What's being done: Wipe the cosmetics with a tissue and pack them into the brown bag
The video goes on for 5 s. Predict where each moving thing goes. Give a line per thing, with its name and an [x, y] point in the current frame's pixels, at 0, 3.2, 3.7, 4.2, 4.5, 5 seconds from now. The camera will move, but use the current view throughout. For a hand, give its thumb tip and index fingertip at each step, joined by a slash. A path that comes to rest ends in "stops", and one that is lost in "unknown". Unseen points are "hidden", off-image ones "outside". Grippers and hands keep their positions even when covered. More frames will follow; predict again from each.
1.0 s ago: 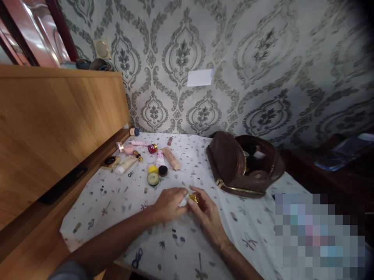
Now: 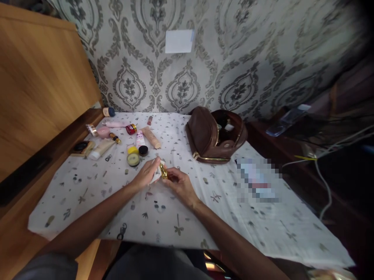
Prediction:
white tissue: [156, 175] hidden hidden hidden [166, 176] [140, 151]
right hand: [161, 179]/[162, 175] [233, 136]/[233, 133] [238, 127]/[234, 123] [220, 137]/[214, 135] [188, 159]/[183, 158] [160, 160]/[157, 161]

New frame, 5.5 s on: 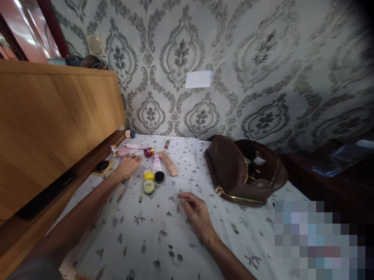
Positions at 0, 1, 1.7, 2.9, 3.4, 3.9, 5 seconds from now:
white tissue: [158, 185] [161, 204] [173, 206] [170, 213] [174, 224] [168, 212] [256, 201]
small amber bottle with gold cap: [136, 158] [173, 205] [175, 194] [172, 195] [179, 200] [183, 201] [276, 163]
left hand: [136, 162]/[140, 164] [176, 188]/[169, 197] [186, 205]/[185, 198] [170, 185]/[172, 209] [180, 196]/[181, 217] [173, 184]/[180, 199] [264, 206]/[259, 184]
right hand: [179, 196]/[177, 197] [170, 210]/[169, 200] [173, 208]/[175, 206] [178, 203]/[178, 200] [177, 206]/[178, 203] [188, 198]/[186, 194] [284, 156]/[280, 152]

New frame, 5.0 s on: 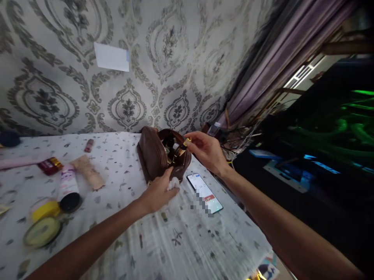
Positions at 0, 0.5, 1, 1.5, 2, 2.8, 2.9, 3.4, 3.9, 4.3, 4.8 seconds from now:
white tissue: [174, 184] [169, 209] [169, 209] [169, 208] [168, 208] [168, 207] [169, 202] stops
small amber bottle with gold cap: [182, 148] [176, 157] [176, 159] [175, 159] hidden hidden hidden hidden hidden hidden hidden
left hand: [178, 188]/[175, 168] [171, 194]/[174, 173] stops
right hand: [185, 142]/[183, 138] [179, 157]/[180, 156] [179, 160]/[180, 161] [179, 159]/[178, 162] [177, 160]/[175, 161] [174, 170]/[173, 173] [174, 171]/[175, 173] [175, 169]/[174, 172] [172, 168]/[170, 170] [178, 164]/[173, 161] [182, 158]/[183, 157]

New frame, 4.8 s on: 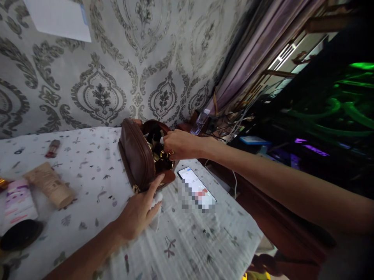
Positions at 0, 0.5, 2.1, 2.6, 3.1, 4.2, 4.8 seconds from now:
white tissue: [156, 210] [157, 210] [157, 208] [157, 208] [155, 213] [129, 203] [132, 204]
left hand: [159, 200]/[160, 173] [159, 199]/[161, 173] [159, 200]/[161, 173] [159, 200]/[161, 173] [159, 200]/[160, 174] [138, 189]/[136, 189] [141, 193]/[137, 199]
right hand: [170, 155]/[171, 153] [166, 153]/[167, 155] [165, 138]/[168, 136] [163, 143]/[166, 136] [168, 139]/[171, 139] [159, 142]/[159, 137] [152, 136]/[153, 129]

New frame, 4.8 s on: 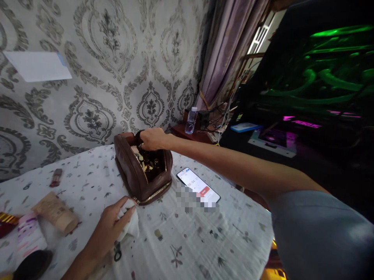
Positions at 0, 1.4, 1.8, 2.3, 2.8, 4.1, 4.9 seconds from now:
white tissue: [130, 218] [130, 221] [99, 256] outside outside outside outside
left hand: [136, 205]/[136, 211] [137, 212]/[137, 218] [107, 254]/[102, 264] outside outside outside outside
right hand: [141, 147]/[142, 140] [140, 144]/[144, 149] [110, 235]/[126, 241] outside outside outside outside

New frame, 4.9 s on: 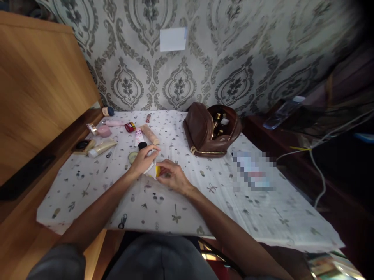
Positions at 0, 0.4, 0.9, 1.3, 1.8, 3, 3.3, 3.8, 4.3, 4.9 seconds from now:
white tissue: [150, 167] [149, 158] [153, 156] [153, 167] [153, 165] [162, 163] [165, 165] [165, 174] [162, 164] [214, 150]
small jar with yellow lid: [157, 170] [157, 164] [159, 161] [162, 163] [163, 161] [168, 162] [168, 162] [169, 160] [170, 159] [252, 111]
left hand: [158, 151]/[159, 152] [149, 138]/[163, 151] [162, 154]/[159, 157] [161, 149]/[160, 163] [157, 147]/[157, 165] [168, 164]/[168, 155] [162, 168]/[167, 161] [173, 173]/[172, 169] [165, 153]/[169, 151] [221, 150]/[222, 138]
right hand: [154, 179]/[153, 167] [161, 169]/[159, 158] [160, 168]/[161, 156] [163, 168]/[157, 162] [160, 167]/[164, 157] [165, 167]/[162, 158] [165, 171]/[161, 164] [165, 168]/[165, 166] [166, 166]/[168, 156] [249, 114]/[251, 109]

